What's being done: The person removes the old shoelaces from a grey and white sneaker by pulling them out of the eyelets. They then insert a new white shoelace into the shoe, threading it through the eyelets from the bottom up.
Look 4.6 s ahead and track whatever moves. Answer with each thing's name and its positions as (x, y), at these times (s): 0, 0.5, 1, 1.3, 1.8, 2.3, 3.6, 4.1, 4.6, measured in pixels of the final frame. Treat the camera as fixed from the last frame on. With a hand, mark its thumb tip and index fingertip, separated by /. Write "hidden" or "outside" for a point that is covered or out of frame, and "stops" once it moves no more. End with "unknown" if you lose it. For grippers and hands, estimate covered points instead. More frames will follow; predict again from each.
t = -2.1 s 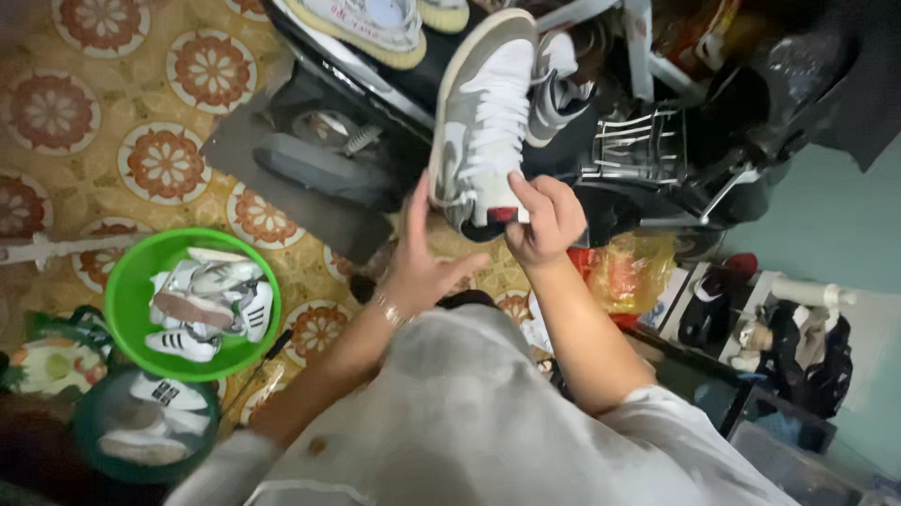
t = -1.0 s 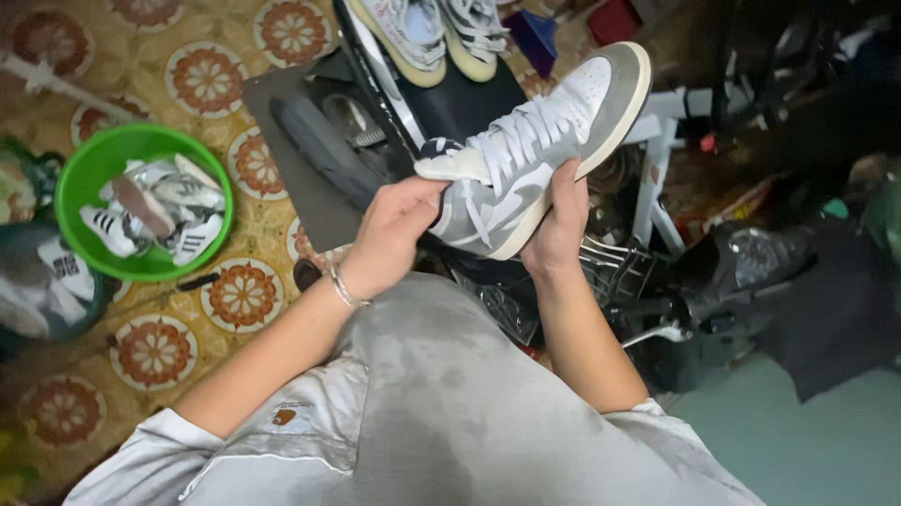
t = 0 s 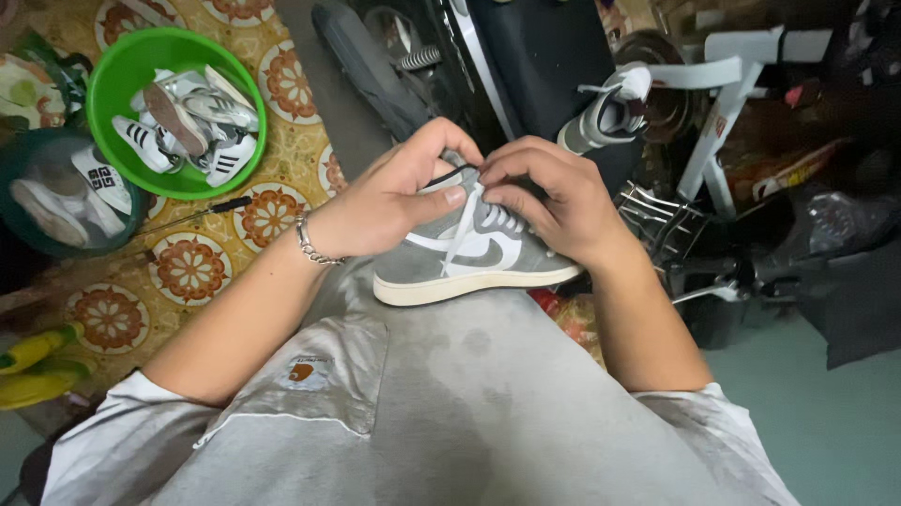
grey and white high-top sneaker: (472, 246) (421, 269) (374, 288) (364, 298) (379, 286) (456, 269) (529, 208) (495, 246) (510, 245)
white shoelace: (490, 214) (448, 241) (406, 264) (406, 283) (417, 269) (489, 245) (542, 192) (520, 192) (526, 201)
left hand: (464, 195)/(478, 170) (420, 215)/(436, 194) (381, 243)/(401, 220) (373, 261)/(395, 239) (384, 240)/(401, 224) (431, 218)/(437, 207) (502, 182)/(485, 206) (516, 186)/(511, 210) (514, 184)/(505, 212)
right hand: (486, 193)/(483, 182) (457, 206)/(455, 206) (410, 242)/(420, 241) (417, 266)/(430, 271) (408, 263)/(439, 267) (601, 178)/(612, 204) (620, 181)/(655, 155) (528, 199)/(538, 199) (538, 206)/(544, 211)

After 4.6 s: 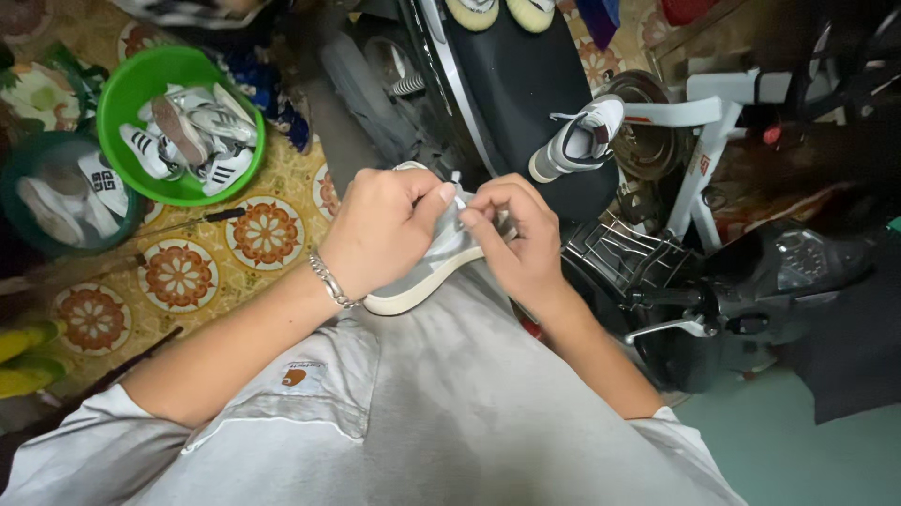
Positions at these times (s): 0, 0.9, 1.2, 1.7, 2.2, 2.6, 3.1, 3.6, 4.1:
grey and white high-top sneaker: (439, 247) (453, 272) (446, 290) (399, 348) (334, 424) (355, 449) (432, 443) (484, 445) outside
white shoelace: (459, 205) (471, 234) (467, 257) (428, 322) (335, 450) (352, 450) (419, 458) (487, 472) outside
left hand: (448, 188)/(441, 217) (457, 213)/(454, 243) (437, 232)/(436, 261) (404, 290)/(410, 305) (312, 376)/(324, 384) outside (376, 484)/(374, 437) (461, 456)/(456, 406) (496, 494)/(496, 464)
right hand: (465, 209)/(471, 214) (479, 223)/(479, 221) (482, 267)/(487, 274) (425, 352)/(451, 356) outside (466, 400)/(487, 373) (497, 478)/(537, 426) (540, 501)/(573, 503) outside

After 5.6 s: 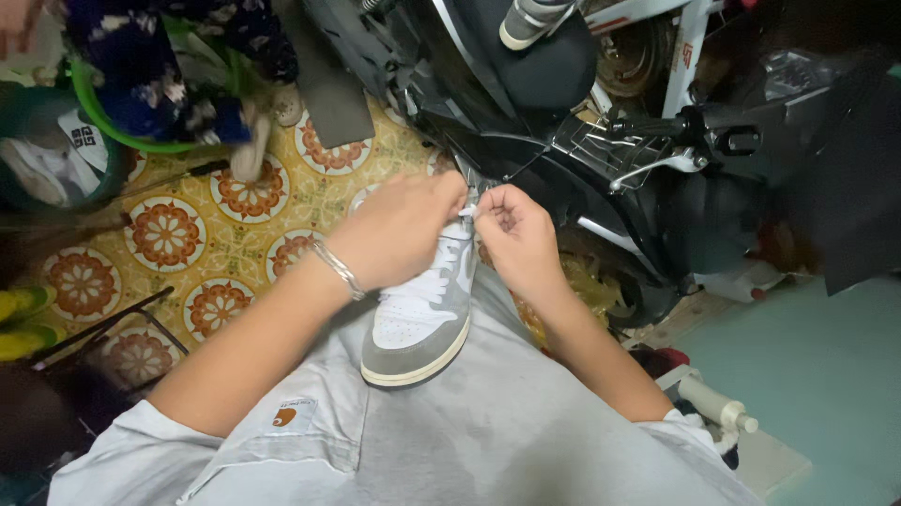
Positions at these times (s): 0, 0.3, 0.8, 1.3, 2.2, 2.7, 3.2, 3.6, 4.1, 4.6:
grey and white high-top sneaker: (429, 281) (428, 284) (423, 280) (420, 279) (428, 284) (416, 273) (404, 274) (397, 274) (391, 280) (389, 287)
white shoelace: (448, 246) (446, 249) (437, 246) (426, 255) (432, 260) (405, 258) (393, 262) (384, 266) (381, 267) (377, 284)
left hand: (451, 215)/(446, 218) (471, 214)/(469, 195) (469, 199)/(460, 196) (458, 204)/(437, 216) (458, 215)/(447, 216) (423, 129)/(425, 170) (409, 184)/(386, 229) (404, 168)/(368, 218) (404, 168)/(373, 225) (400, 190)/(384, 229)
right hand: (483, 218)/(479, 217) (486, 208)/(482, 212) (479, 207)/(475, 210) (473, 206)/(470, 208) (475, 212)/(473, 214) (460, 186)/(465, 197) (427, 201)/(434, 159) (431, 191)/(428, 188) (413, 210)/(422, 177) (453, 226)/(451, 250)

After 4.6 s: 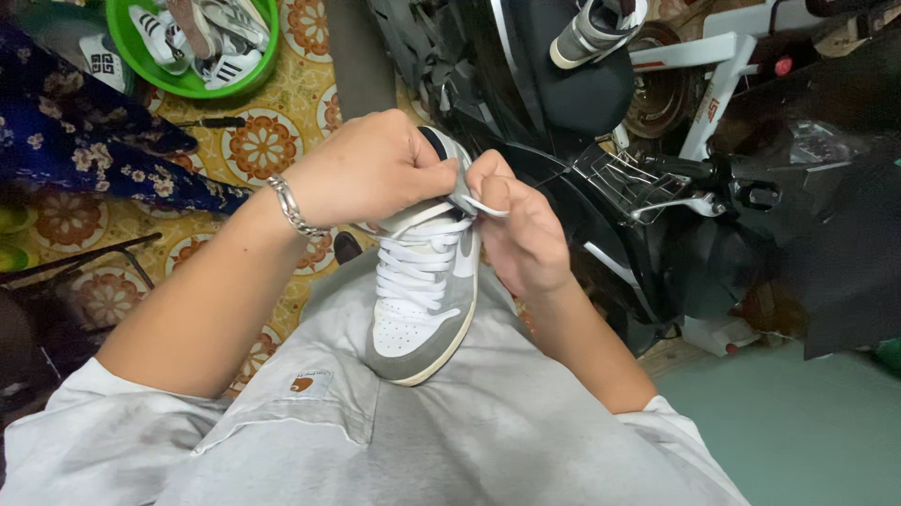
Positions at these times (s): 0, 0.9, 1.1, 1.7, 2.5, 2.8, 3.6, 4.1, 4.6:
grey and white high-top sneaker: (427, 260) (398, 264) (387, 255) (348, 161) (317, 137) (320, 147) (348, 66) (452, 46) (404, 79)
white shoelace: (422, 253) (392, 251) (372, 241) (340, 162) (307, 151) (313, 165) (346, 88) (421, 69) (411, 111)
left hand: (451, 170)/(426, 205) (418, 170)/(408, 190) (402, 165)/(395, 183) (301, 143)/(286, 108) (279, 205)/(298, 171) (277, 215)/(297, 174) (330, 155)/(339, 114) (442, 158)/(435, 117) (434, 164)/(434, 158)
right hand: (514, 209)/(497, 236) (522, 182)/(501, 241) (547, 134)/(529, 152) (382, 244)/(429, 146) (104, 487)/(190, 472) (98, 436)/(232, 401) outside (413, 123)/(413, 98) (424, 136)/(431, 146)

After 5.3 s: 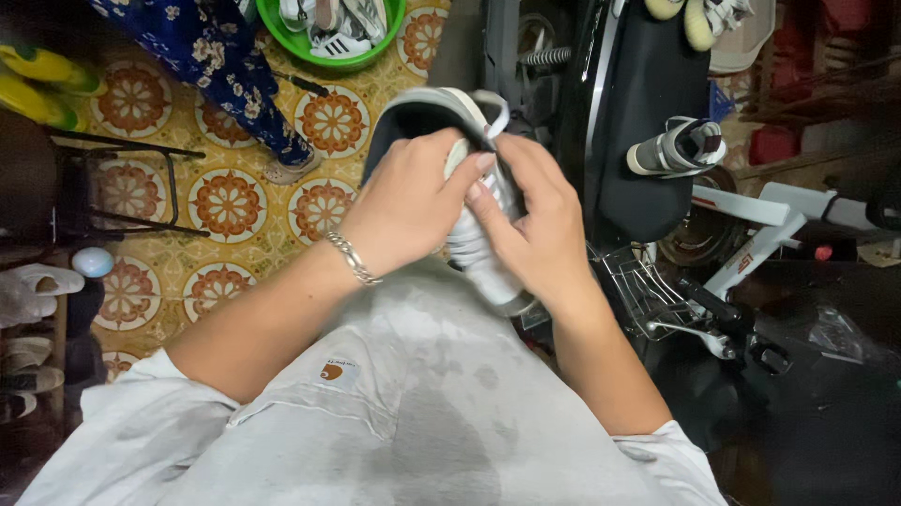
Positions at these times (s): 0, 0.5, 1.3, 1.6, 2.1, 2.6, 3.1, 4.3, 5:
grey and white high-top sneaker: (472, 204) (456, 250) (465, 226) (470, 226) (472, 231) (470, 245) (468, 251) (447, 247) (471, 242)
white shoelace: (481, 204) (465, 244) (476, 213) (488, 217) (483, 232) (469, 255) (467, 270) (449, 250) (468, 260)
left hand: (479, 157)/(462, 172) (492, 188)/(488, 176) (505, 169)/(505, 166) (523, 180)/(510, 176) (514, 194)/(500, 191) (509, 229)/(486, 249) (502, 238)/(482, 275) (399, 239)/(430, 149) (432, 174)/(385, 179)
right hand: (472, 187)/(487, 141) (507, 167)/(497, 177) (531, 161)/(604, 133) (543, 165)/(636, 141) (533, 177)/(612, 140) (532, 200)/(605, 165) (535, 204)/(573, 173) (508, 175)/(490, 198) (550, 201)/(552, 196)

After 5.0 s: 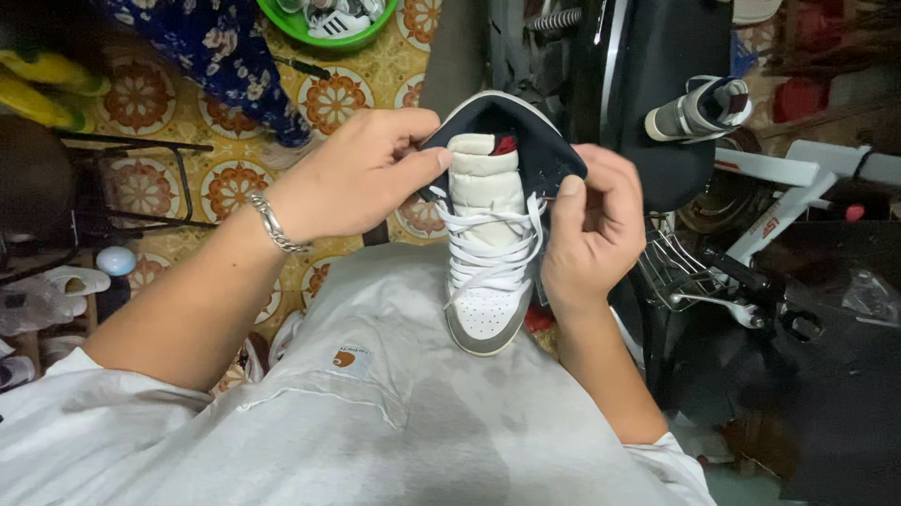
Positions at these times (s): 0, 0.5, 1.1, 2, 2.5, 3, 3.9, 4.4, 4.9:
grey and white high-top sneaker: (493, 228) (502, 218) (494, 220) (467, 214) (440, 203) (417, 183) (494, 149) (508, 148) (448, 136)
white shoelace: (490, 246) (477, 239) (473, 234) (462, 215) (447, 206) (417, 183) (498, 177) (501, 157) (439, 164)
left hand: (448, 159)/(400, 167) (479, 159)/(432, 173) (469, 159)/(433, 173) (435, 143)/(429, 152) (385, 129)/(368, 143) (344, 135)/(324, 115) (467, 194)/(466, 151) (474, 225)/(481, 185) (440, 185)/(433, 169)
right hand: (575, 181)/(576, 175) (471, 195)/(474, 202) (467, 203)/(475, 214) (524, 211)/(512, 232) (533, 190)/(543, 130) (443, 254)/(465, 165) (550, 194)/(628, 136) (467, 181)/(473, 178) (417, 213)/(450, 222)

